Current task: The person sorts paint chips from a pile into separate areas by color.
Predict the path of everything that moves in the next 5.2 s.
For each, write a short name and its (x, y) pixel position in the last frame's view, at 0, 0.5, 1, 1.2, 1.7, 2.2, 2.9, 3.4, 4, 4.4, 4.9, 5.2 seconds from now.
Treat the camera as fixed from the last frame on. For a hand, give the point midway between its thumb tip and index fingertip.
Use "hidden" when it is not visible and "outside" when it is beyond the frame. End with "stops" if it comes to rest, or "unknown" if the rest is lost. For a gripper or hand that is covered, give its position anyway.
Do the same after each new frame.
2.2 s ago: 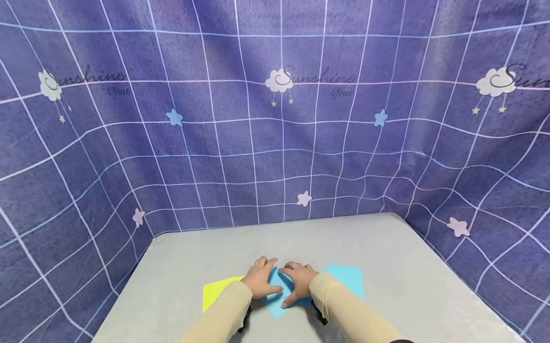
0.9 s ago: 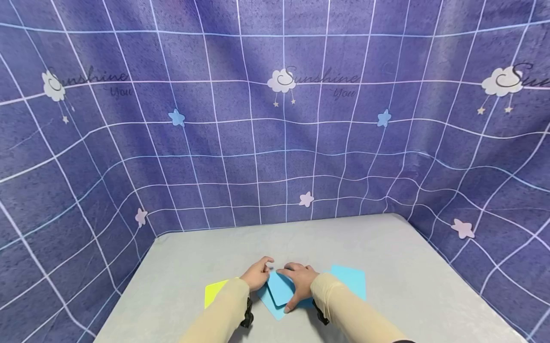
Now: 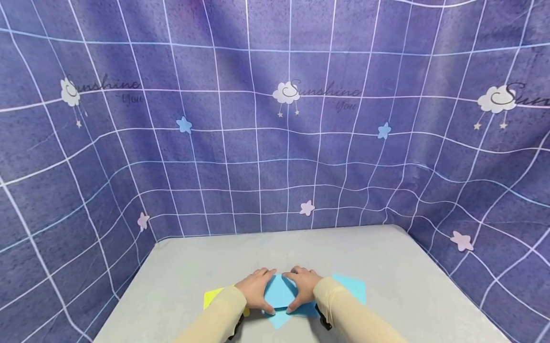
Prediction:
light blue paint chip: (280, 292) (280, 287) (292, 281) (299, 279) (319, 279) (332, 281) (347, 289) (351, 287) (343, 294) stops
left hand: (271, 292) (271, 287) (282, 280) (288, 277) (304, 277) (316, 279) (328, 290) (328, 297) (301, 288) (274, 290) (271, 300) (272, 299)
right hand: (278, 293) (281, 287) (293, 281) (299, 279) (315, 280) (327, 284) (338, 292) (339, 296) (322, 292) (297, 293) (282, 301) (279, 303)

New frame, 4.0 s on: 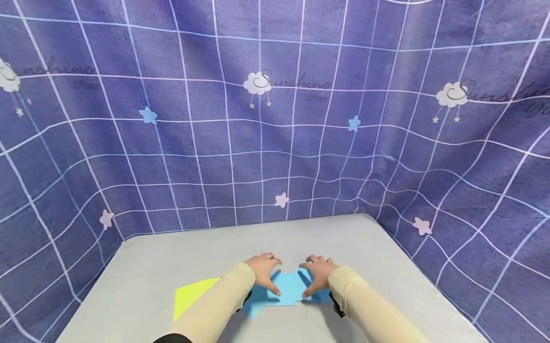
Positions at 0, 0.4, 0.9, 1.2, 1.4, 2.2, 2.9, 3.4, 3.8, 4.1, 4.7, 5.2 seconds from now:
light blue paint chip: (283, 291) (283, 291) (283, 291) (283, 291) (283, 291) (260, 294) (258, 289) (256, 280) (256, 280) (259, 283) (279, 277) (296, 276)
light blue paint chip: (254, 304) (254, 304) (254, 304) (254, 304) (254, 304) (240, 298) (243, 307) stops
left hand: (275, 279) (248, 283) (245, 293) (247, 292) (248, 291) (239, 273) (253, 278) (246, 271) (253, 273) (257, 281) (271, 275) (286, 274)
right hand: (295, 282) (271, 284) (256, 293) (253, 295) (253, 295) (253, 292) (249, 281) (254, 280) (256, 282) (259, 283) (277, 277) (293, 275)

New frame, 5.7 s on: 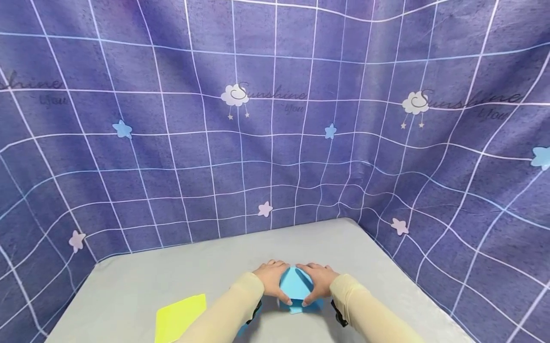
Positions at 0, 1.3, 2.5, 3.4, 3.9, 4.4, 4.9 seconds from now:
light blue paint chip: (244, 326) (244, 326) (244, 326) (244, 326) (223, 315) (228, 304) (238, 294)
left hand: (285, 284) (290, 295) (236, 294) (236, 292) (233, 286) (237, 283) (242, 295)
right hand: (293, 285) (298, 297) (242, 299) (231, 308) (231, 306) (234, 300) (244, 292)

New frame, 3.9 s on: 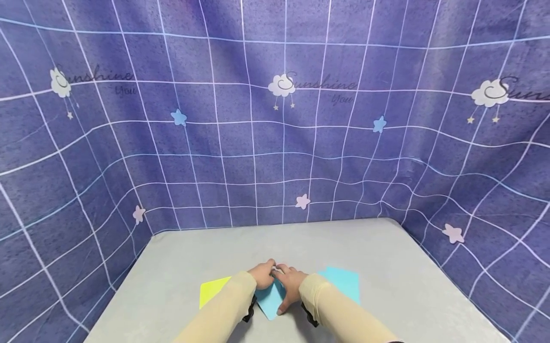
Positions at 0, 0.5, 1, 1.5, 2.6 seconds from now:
light blue paint chip: (271, 299) (276, 290) (286, 282) (294, 282) (342, 288)
left hand: (270, 273) (274, 270) (278, 282) (279, 278) (310, 283)
right hand: (268, 291) (271, 286) (281, 280) (290, 278) (322, 285)

